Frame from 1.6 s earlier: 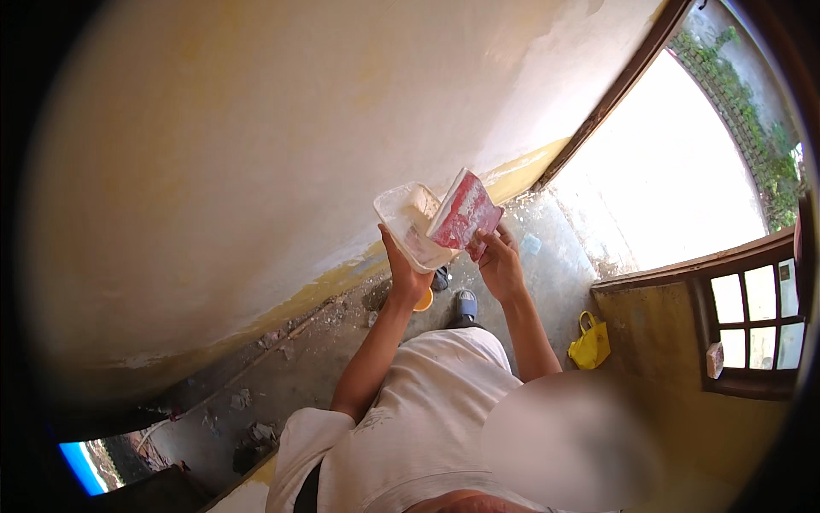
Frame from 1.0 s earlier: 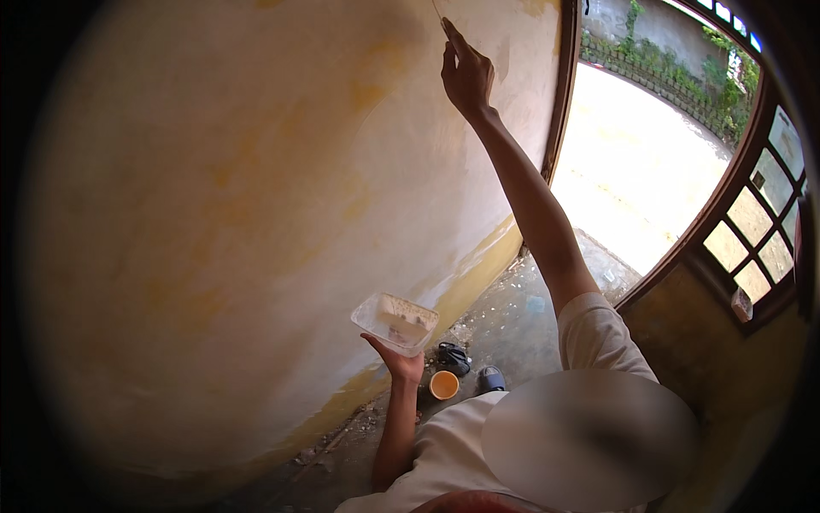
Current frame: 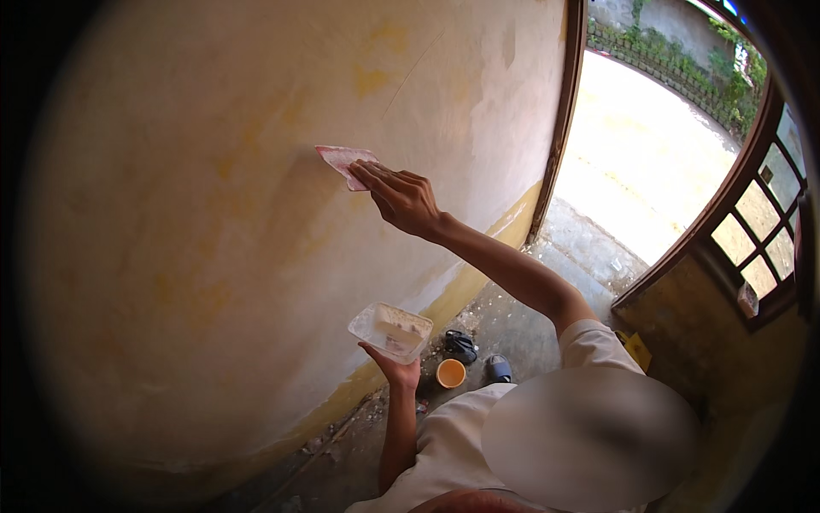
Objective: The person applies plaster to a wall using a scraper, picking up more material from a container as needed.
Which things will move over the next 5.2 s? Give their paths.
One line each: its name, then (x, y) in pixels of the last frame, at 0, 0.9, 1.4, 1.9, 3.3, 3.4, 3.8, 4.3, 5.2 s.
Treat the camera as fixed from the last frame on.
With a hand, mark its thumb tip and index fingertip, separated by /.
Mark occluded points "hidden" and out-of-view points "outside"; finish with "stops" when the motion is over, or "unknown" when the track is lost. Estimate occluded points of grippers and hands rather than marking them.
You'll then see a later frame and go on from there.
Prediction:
clear plastic plaster container: (391, 332) (390, 316) (408, 310) (408, 308) (366, 362) (366, 363) (378, 342) (401, 317) (379, 335)
red plastic scraper: (348, 165) (412, 149) (424, 73) (462, 34) (435, 62) (369, 103) (421, 167) (418, 110) (389, 210)
left hand: (359, 344)/(378, 319) (357, 327)/(377, 304) (377, 317)/(395, 296) (380, 314)/(398, 294) (337, 376)/(352, 351) (337, 375)/(352, 350) (348, 353)/(364, 331) (373, 321)/(390, 304) (349, 345)/(365, 323)
right hand: (379, 175)/(361, 156) (421, 167)/(420, 154) (428, 103)/(427, 78) (458, 50)/(462, 35) (432, 83)/(434, 65) (376, 140)/(368, 116) (432, 187)/(432, 170) (433, 136)/(432, 114) (410, 223)/(407, 208)

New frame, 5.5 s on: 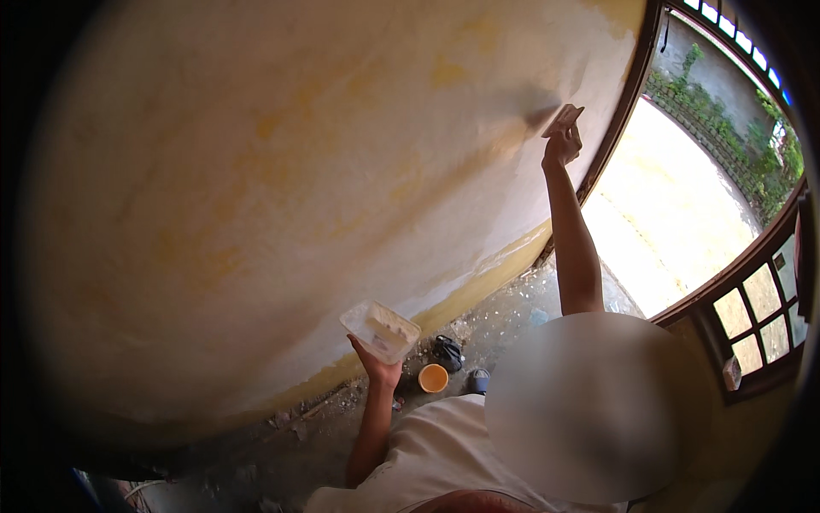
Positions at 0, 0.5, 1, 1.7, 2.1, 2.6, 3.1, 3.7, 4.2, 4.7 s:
clear plastic plaster container: (381, 331) (374, 330) (367, 338) (375, 334) (362, 346) (382, 335) (381, 346) (380, 351) (380, 350) (372, 364)
red plastic scraper: (562, 122) (282, 151) (582, 57) (568, 67) (334, 99) (555, 94) (475, 64) (480, 156) (476, 103) (404, 250)
left hand: (349, 336)/(369, 316) (344, 334)/(365, 313) (336, 343)/(357, 322) (346, 340)/(365, 317) (332, 355)/(348, 329) (353, 340)/(371, 319) (350, 353)/(368, 330) (351, 355)/(368, 333) (349, 356)/(367, 334) (342, 371)/(356, 348)
right hand: (563, 117)/(568, 112) (316, 173)/(291, 163) (575, 55)/(576, 49) (564, 77)/(569, 66) (352, 141)/(340, 117) (550, 115)/(552, 106) (465, 97)/(476, 72) (487, 184)/(489, 172) (466, 132)/(474, 110) (419, 270)/(418, 254)

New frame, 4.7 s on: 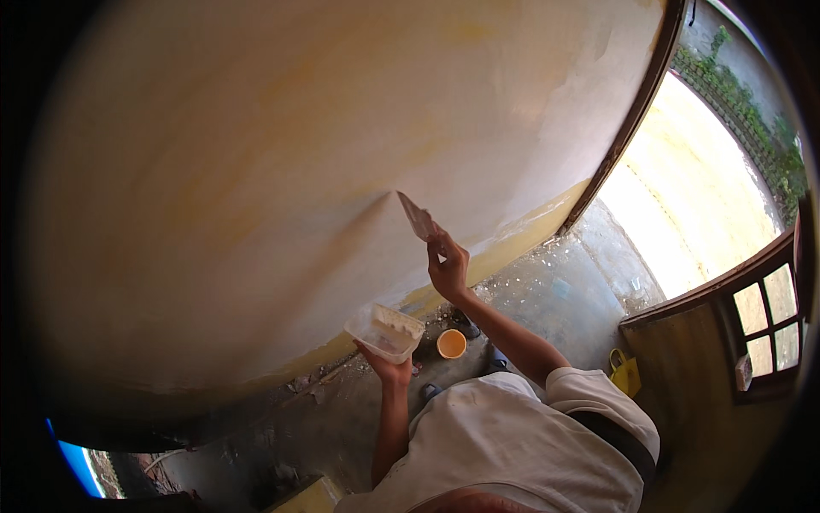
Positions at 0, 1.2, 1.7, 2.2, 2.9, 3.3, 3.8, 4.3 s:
clear plastic plaster container: (386, 332) (391, 330) (437, 285) (461, 269) (510, 276) (511, 273) (512, 259) (494, 257)
red plastic scraper: (418, 217) (455, 210) (590, 115) (516, 228) (528, 270) (527, 280) (540, 258) (536, 213)
left hand: (355, 339)/(370, 316) (364, 333)/(380, 313) (410, 281)/(427, 267) (435, 264)/(449, 252) (492, 257)/(509, 258) (495, 252)/(512, 259) (492, 245)/(516, 246) (470, 251)/(484, 241)
right hand: (433, 237)/(432, 221) (468, 228)/(466, 217) (588, 126)/(596, 118) (533, 226)/(524, 227) (539, 267)/(541, 272) (538, 273)/(533, 279) (554, 255)/(547, 258) (543, 214)/(539, 213)

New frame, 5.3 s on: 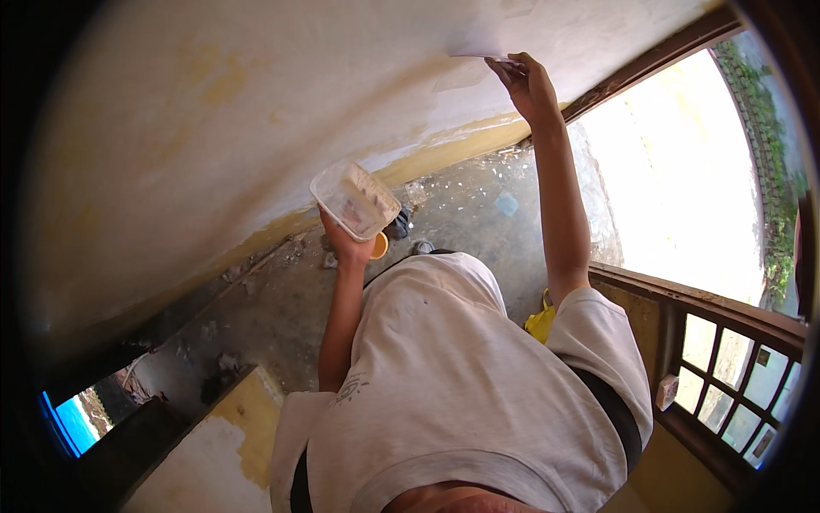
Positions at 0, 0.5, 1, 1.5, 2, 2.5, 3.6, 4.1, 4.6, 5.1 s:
clear plastic plaster container: (355, 200) (354, 205) (348, 214) (351, 209) (361, 218) (348, 225) (385, 191) (410, 183) stops
red plastic scraper: (487, 58) (414, 117) (451, 112) (497, 45) (385, 204) (377, 224) (466, 133) (472, 120) (509, 58) (468, 51)
left hand: (324, 199)/(343, 181) (319, 207)/(342, 185) (309, 217)/(332, 196) (315, 206)/(343, 187) (326, 207)/(359, 191) (314, 204)/(355, 197) (348, 183)/(377, 170) (378, 183)/(394, 169) (369, 192)/(385, 174) (375, 189)/(391, 171)
right hand: (518, 55)/(506, 55) (439, 105)/(427, 108) (473, 115)/(459, 107) (515, 68)/(495, 59) (400, 200)/(408, 198) (388, 218)/(391, 220) (481, 132)/(475, 130) (487, 125)/(480, 123) (527, 77)/(517, 71) (502, 48)/(481, 49)

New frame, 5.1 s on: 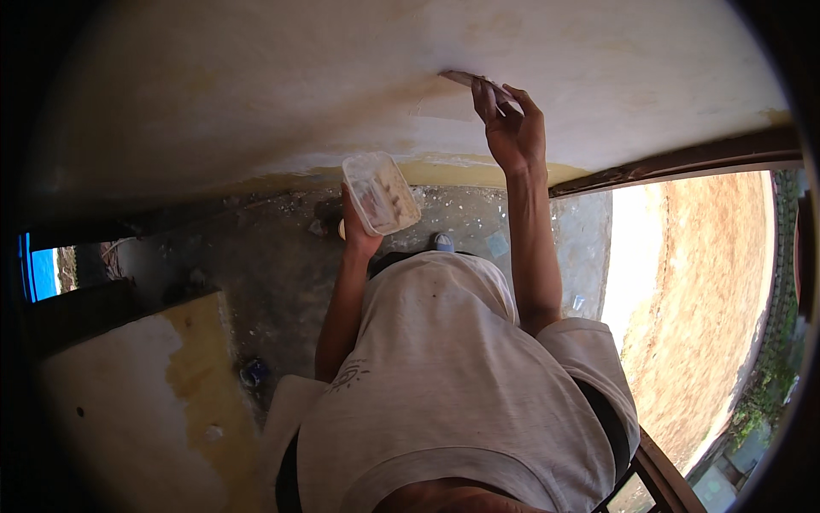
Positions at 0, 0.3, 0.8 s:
red plastic scraper: (474, 85) (468, 136) (480, 65)
right hand: (510, 92)/(490, 87) (480, 151)/(474, 146) (519, 89)/(497, 76)

